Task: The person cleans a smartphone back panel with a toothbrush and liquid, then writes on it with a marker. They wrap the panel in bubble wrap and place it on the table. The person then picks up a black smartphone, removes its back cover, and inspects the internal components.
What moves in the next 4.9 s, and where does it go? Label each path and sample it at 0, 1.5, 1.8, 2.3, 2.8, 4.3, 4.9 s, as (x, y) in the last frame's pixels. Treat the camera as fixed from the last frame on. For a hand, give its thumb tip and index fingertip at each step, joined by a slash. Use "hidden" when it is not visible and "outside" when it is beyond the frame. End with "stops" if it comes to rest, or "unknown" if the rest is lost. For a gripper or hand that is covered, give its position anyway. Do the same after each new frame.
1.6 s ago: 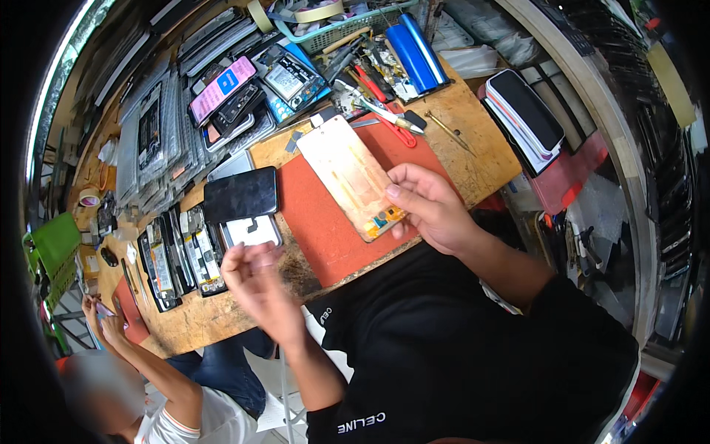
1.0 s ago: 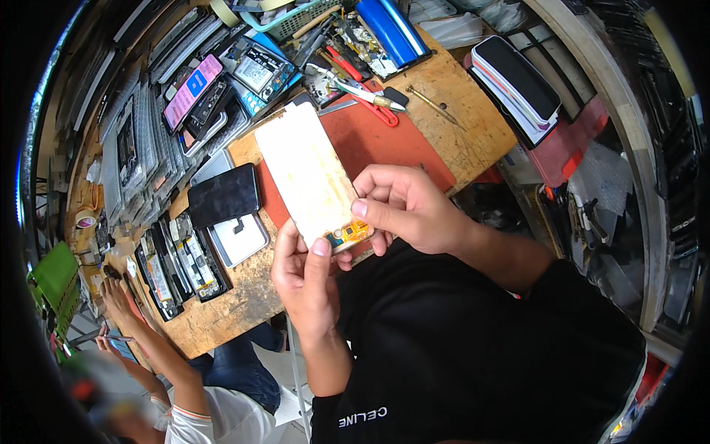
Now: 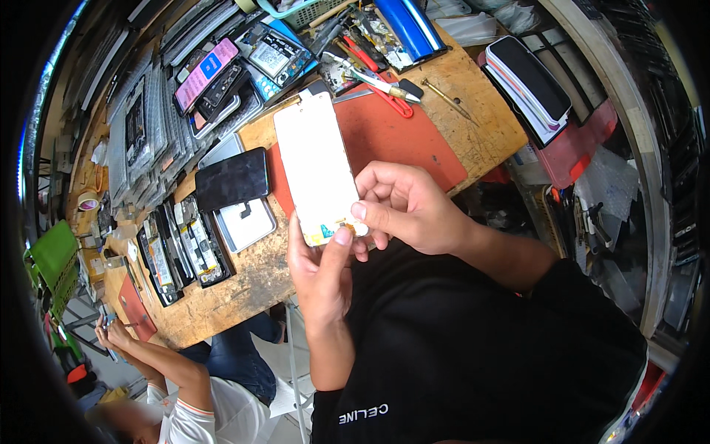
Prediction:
copper-backed phone panel: (318, 170) (328, 201) (332, 206) (333, 203) (336, 202) (308, 150) (331, 149)
left hand: (337, 227)/(323, 197) (297, 248)/(321, 220) (270, 247)/(314, 217) (268, 241)/(313, 210) (282, 238)/(313, 208) (314, 241)/(311, 204) (320, 223)/(318, 193)
right hand: (353, 210)/(354, 210) (358, 211)/(368, 228) (357, 203)/(366, 228) (363, 190)/(369, 224) (365, 191)/(366, 226) (371, 219)/(368, 224) (396, 197)/(380, 192)

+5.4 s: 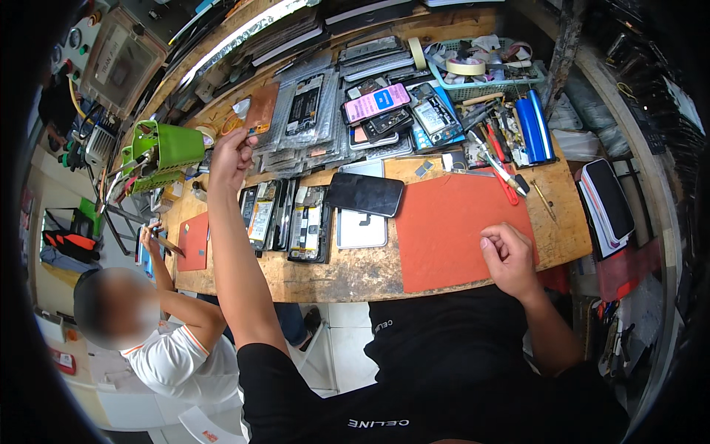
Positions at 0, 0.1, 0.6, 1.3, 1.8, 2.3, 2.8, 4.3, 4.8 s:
copper-backed phone panel: (262, 109) (272, 114) (271, 113) (279, 99) (270, 85) (457, 238) (457, 238) (467, 233) (470, 232)
left hand: (242, 128)/(251, 131) (247, 127)/(253, 133) (323, 106)/(306, 109) (291, 99)/(270, 106) (291, 106)/(254, 95) (365, 225)/(360, 205) (127, 199)/(125, 192) (457, 268)/(445, 238) (464, 266)/(452, 236)
right hand: (485, 242)/(487, 238) (486, 241)/(488, 238) (481, 242)/(482, 241) (481, 246)/(483, 244) (484, 247)/(485, 245) (543, 215)/(541, 212) (548, 197)/(543, 214) (533, 172)/(537, 164) (526, 200)/(527, 182)

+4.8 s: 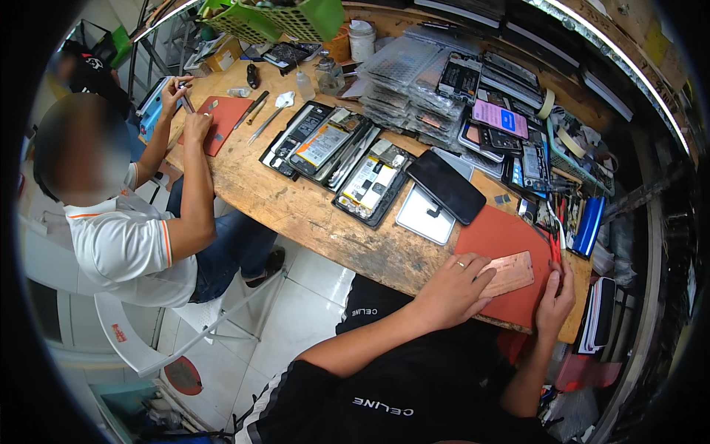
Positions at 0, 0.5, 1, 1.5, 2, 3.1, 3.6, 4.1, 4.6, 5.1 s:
red-handled cutting tool: (555, 246) (555, 246) (555, 246) (555, 246) (555, 246) (555, 246) (555, 246) (555, 246) (554, 249) (582, 224)
left hand: (486, 300)/(492, 269) (484, 286)/(489, 261) (288, 4)/outside (288, 8)/outside (483, 235)/(495, 218) outside (481, 293)/(492, 252) (477, 300)/(493, 260) (477, 300)/(490, 266) (479, 300)/(490, 269)
right hand: (554, 275)/(560, 261) (544, 273)/(551, 261) (540, 274)/(552, 259) (542, 274)/(551, 260) (547, 279)/(553, 265) (541, 279)/(551, 266) (533, 279)/(546, 268) (531, 279)/(542, 268) (551, 255)/(566, 248) (577, 235)/(583, 234)

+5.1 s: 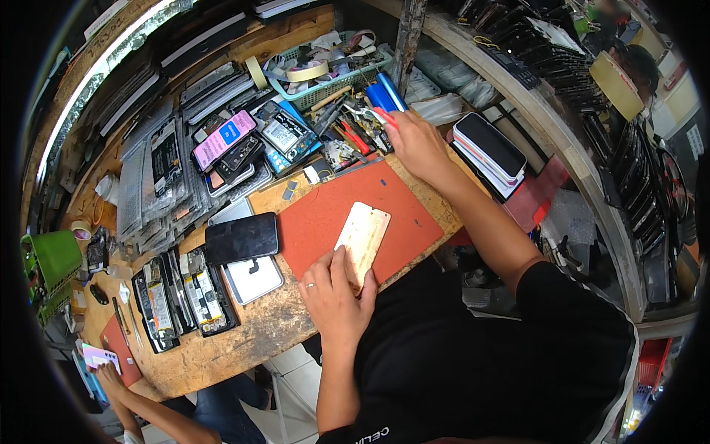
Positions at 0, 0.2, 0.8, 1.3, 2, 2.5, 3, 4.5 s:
black and grey marker pen: hidden hidden hidden hidden hidden hidden (389, 306) (377, 226)
red-handled cutting tool: (383, 117) (374, 137) stops
left hand: (367, 274)/(341, 249) (367, 273)/(340, 249) (366, 279)/(339, 256) (367, 278)/(338, 252) (359, 273)/(322, 242) (355, 267)/(323, 244) (384, 315)/(374, 309) (363, 266)/(336, 257)
right hand: (389, 129)/(396, 119) (388, 126)/(396, 105) (605, 161)/(620, 144) (590, 161)/(613, 133) (614, 204)/(633, 186) unknown

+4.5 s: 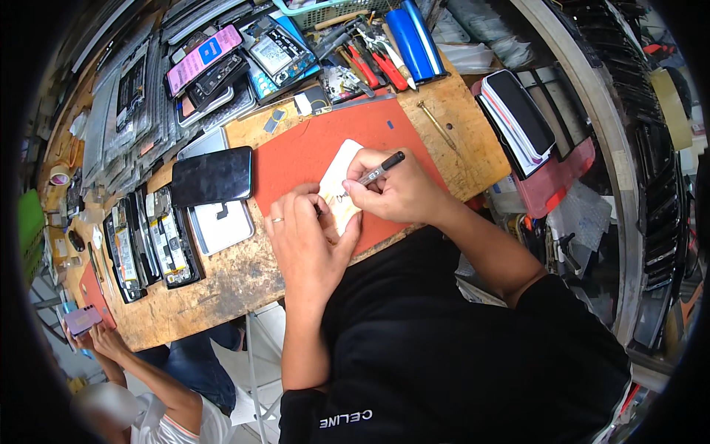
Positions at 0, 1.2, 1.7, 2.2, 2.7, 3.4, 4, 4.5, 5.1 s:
black and grey marker pen: (375, 173) (385, 164) (391, 177) (374, 214) (355, 314) (375, 300) (467, 156) (381, 163) (383, 163)
left hand: (350, 218)/(320, 204) (351, 212)/(319, 201) (325, 212)/(313, 191) (355, 230)/(347, 218) (344, 302)/(355, 283) (353, 285)/(350, 286) (387, 297)/(386, 323) (354, 211)/(323, 199) (355, 211)/(324, 200)
right hand: (347, 187)/(353, 184) (355, 174)/(362, 171) (355, 188)/(363, 182) (373, 234)/(368, 208) (385, 319)/(367, 309) (387, 311)/(385, 299) (444, 132)/(430, 176) (357, 178)/(359, 170) (358, 172)/(360, 166)

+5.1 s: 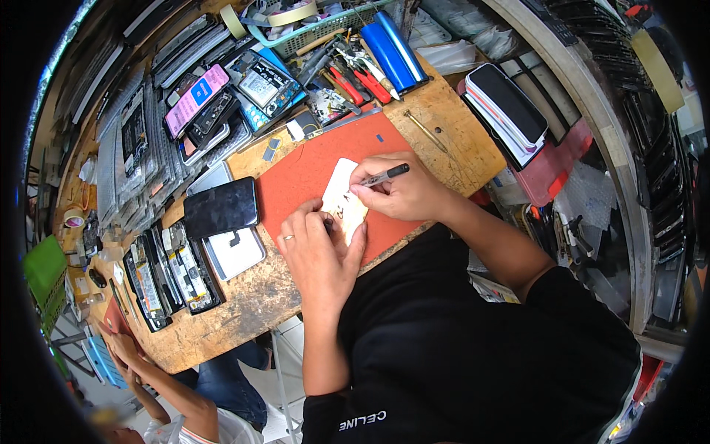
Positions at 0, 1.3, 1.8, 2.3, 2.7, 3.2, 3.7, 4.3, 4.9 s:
copper-backed phone panel: (343, 204) (344, 202) (346, 206) (354, 196) (359, 177) (362, 136) (299, 185) (302, 186) (323, 197)
black and grey marker pen: (378, 179) (374, 207) (405, 141) (438, 145) (414, 155) (432, 140) (609, 221) hidden hidden
left hand: (359, 228)/(328, 221) (337, 233)/(336, 218) (363, 228)/(324, 195) (355, 223)/(328, 195) (345, 208)/(346, 181) (350, 165)/(351, 157) (268, 213)/(286, 205) (287, 209)/(300, 199) (309, 225)/(321, 217)
right hand: (356, 191)/(357, 185) (348, 228)/(356, 221) (384, 158)/(387, 165) (421, 147)/(426, 157) (387, 172)/(378, 186) (404, 145)/(390, 150) (443, 155)/(439, 159) unknown

